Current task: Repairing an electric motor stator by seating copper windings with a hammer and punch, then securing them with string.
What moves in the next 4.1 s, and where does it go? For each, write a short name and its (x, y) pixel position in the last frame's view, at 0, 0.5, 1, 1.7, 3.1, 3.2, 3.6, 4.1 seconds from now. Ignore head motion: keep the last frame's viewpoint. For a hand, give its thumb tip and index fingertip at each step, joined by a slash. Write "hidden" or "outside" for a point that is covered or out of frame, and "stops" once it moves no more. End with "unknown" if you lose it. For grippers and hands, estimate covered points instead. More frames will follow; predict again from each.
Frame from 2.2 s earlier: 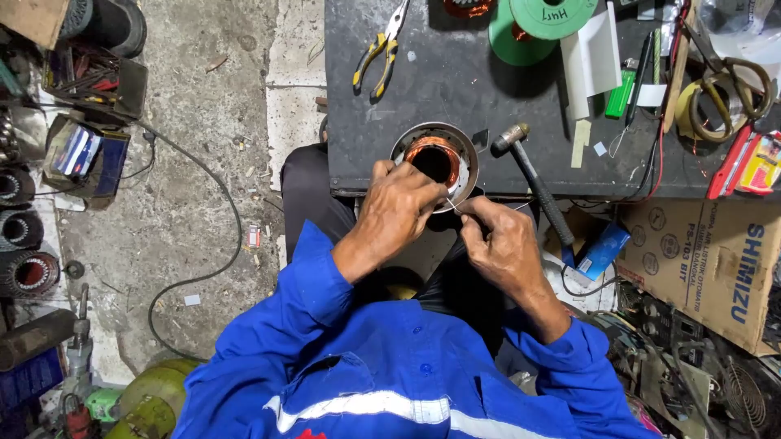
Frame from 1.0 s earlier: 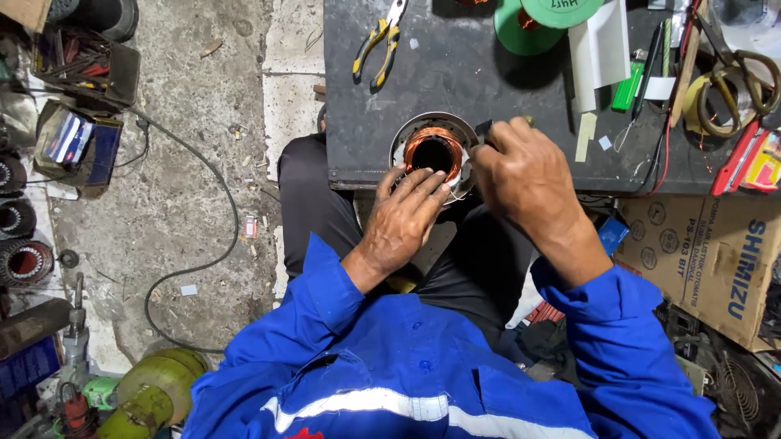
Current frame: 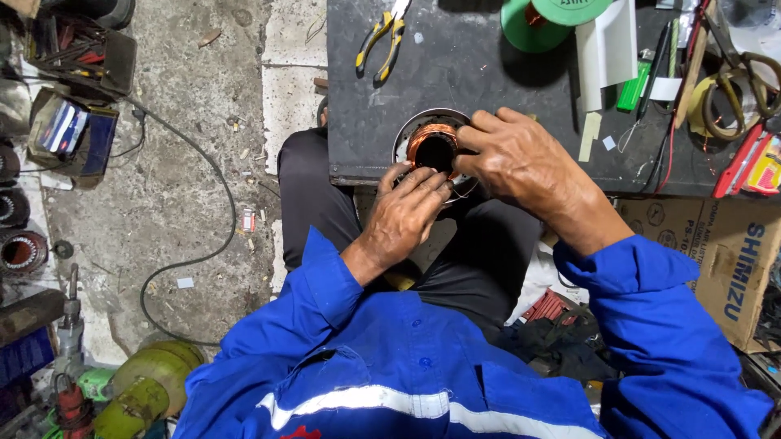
white binding string: (458, 194) (459, 195) (459, 196) (451, 190) (456, 200) (454, 200) (447, 201) (474, 218)
left hand: (447, 199)/(449, 191) (450, 198)/(449, 193) (447, 199)/(444, 194) (437, 198)/(449, 185) (438, 194)/(436, 182) stops
right hand: (459, 156)/(472, 167) (456, 180)/(470, 178) (448, 177)/(459, 177) (488, 154)/(486, 139) (468, 213)/(468, 204) (460, 211)/(461, 201) (460, 204)/(463, 207) (502, 257)/(509, 257)

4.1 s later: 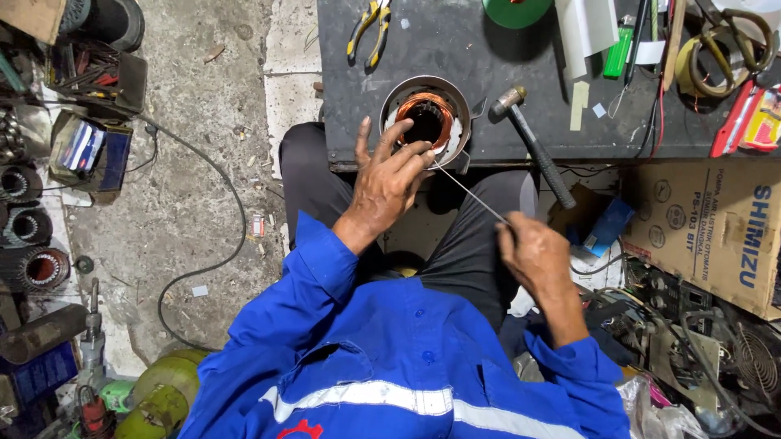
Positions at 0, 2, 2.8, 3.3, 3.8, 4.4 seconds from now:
white binding string: (470, 193) hidden hidden (517, 165) (572, 155) (549, 130)

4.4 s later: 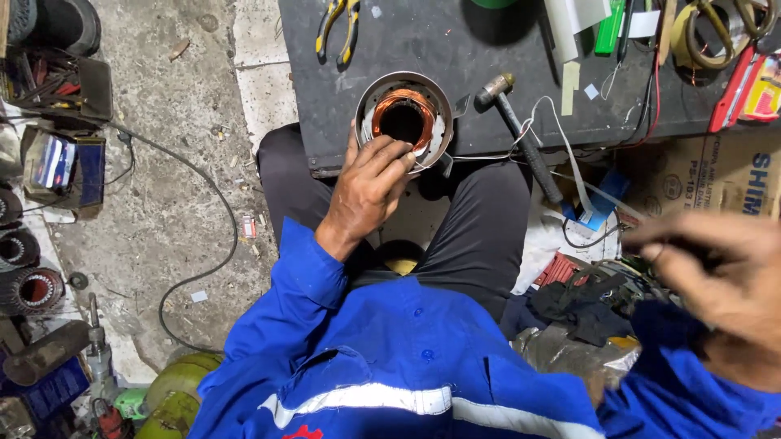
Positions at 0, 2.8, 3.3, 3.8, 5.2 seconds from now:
motor stator with copper windings in round metal housing: (404, 119) (382, 85) (381, 92) stops
white binding string: (537, 122) (589, 230) (579, 173) (518, 166) (483, 149)
left hand: (409, 167)/(413, 156) (408, 140)/(402, 128) (405, 146)/(397, 133) (394, 146)/(395, 136) (401, 146)/(395, 133)
right hand: (646, 246)/(624, 236) (753, 376)/(761, 381) (761, 381)/(764, 384) (688, 193)/(659, 160) (548, 163)/(569, 160)

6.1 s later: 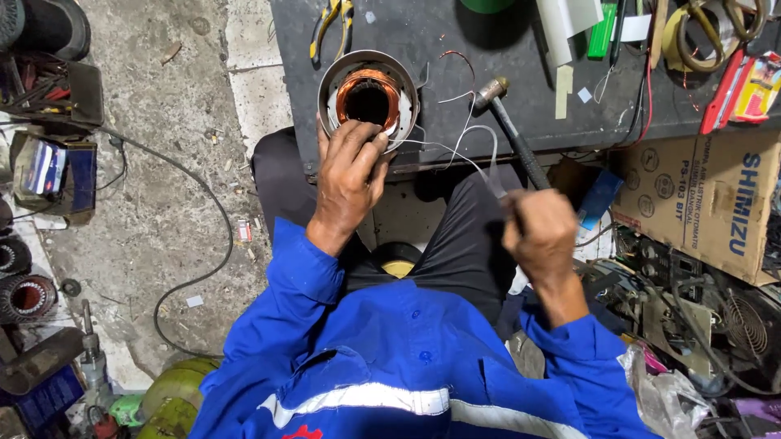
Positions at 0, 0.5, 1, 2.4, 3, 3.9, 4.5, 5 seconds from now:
motor stator with copper windings in round metal housing: (367, 101) (369, 102) (367, 108) (363, 103) (370, 100) (371, 105) (381, 120) (380, 123)
white binding string: (470, 144) (435, 145) (429, 144) (401, 139) (408, 133) (399, 143) (408, 161) (408, 167)
thin copper wire lacing needle: (460, 57) (460, 57) (444, 60) (377, 181) (420, 112) (397, 125) (409, 145) (405, 152)
left hand: (393, 152)/(385, 142) (385, 151)/(385, 141) (386, 153)/(386, 143) (375, 154)/(383, 141) (362, 149)/(383, 135) (377, 148)/(385, 140) (387, 165)/(395, 159) (394, 169)/(396, 163)
right hand: (508, 201)/(510, 204) (474, 72)/(472, 84) (478, 73)/(470, 63) (401, 197)/(397, 194) (444, 103)/(452, 111) (426, 134)/(427, 134) (435, 149)/(440, 160) (430, 148)/(433, 154)

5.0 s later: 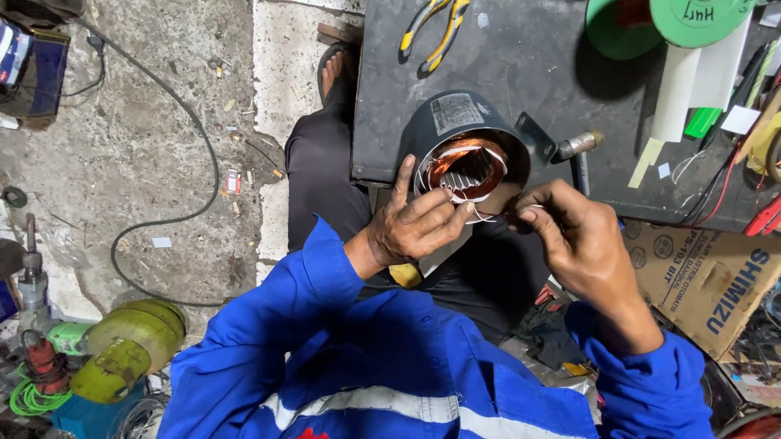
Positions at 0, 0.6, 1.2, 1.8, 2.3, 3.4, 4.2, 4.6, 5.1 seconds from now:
motor stator with copper windings in round metal housing: (465, 156) (466, 148) (467, 146) (465, 154) (467, 152) (468, 142) (461, 136) stops
white binding string: (486, 218) (483, 205) (479, 203) (493, 238) (491, 241) (483, 217) (472, 209) (469, 212) (512, 194)
thin copper wire lacing needle: (503, 216) (492, 210) (484, 204) (477, 214) (477, 214) (478, 196) hidden hidden hidden
left hand: (465, 211)/(471, 206) (465, 201)/(473, 194) (463, 200)/(473, 192) (466, 204)/(472, 202) (467, 205)/(474, 203) (458, 200)/(473, 190) (447, 191)/(455, 195) stops
right hand: (520, 208)/(519, 214) (493, 236)/(491, 226) (493, 223)/(487, 223) (489, 226)/(487, 232) (492, 234)/(485, 235) (486, 212)/(480, 208) (462, 158)/(474, 157) (463, 161)/(474, 163) (474, 155)/(482, 159)

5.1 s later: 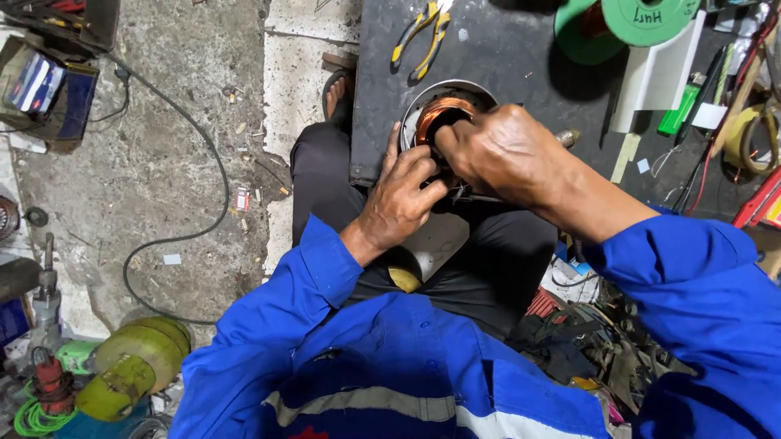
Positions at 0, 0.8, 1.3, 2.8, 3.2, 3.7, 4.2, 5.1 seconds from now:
white binding string: (498, 181) (562, 152) (597, 127) (567, 135) (562, 124) (552, 175) (506, 189) (536, 161)
left hand: (438, 180)/(445, 184) (451, 180)/(460, 174) (444, 179)/(458, 176) (446, 180)/(458, 174) (442, 180)/(458, 174) (448, 182)/(458, 176) (449, 182)/(458, 175) (453, 191)/(459, 166)
right hand: (461, 145)/(469, 149) (739, 123)/(728, 125) (507, 144)/(520, 149) (665, 119)/(695, 80) (495, 134)/(504, 135) (666, 135)/(661, 138) (537, 194)/(541, 204) (531, 196)/(517, 212)

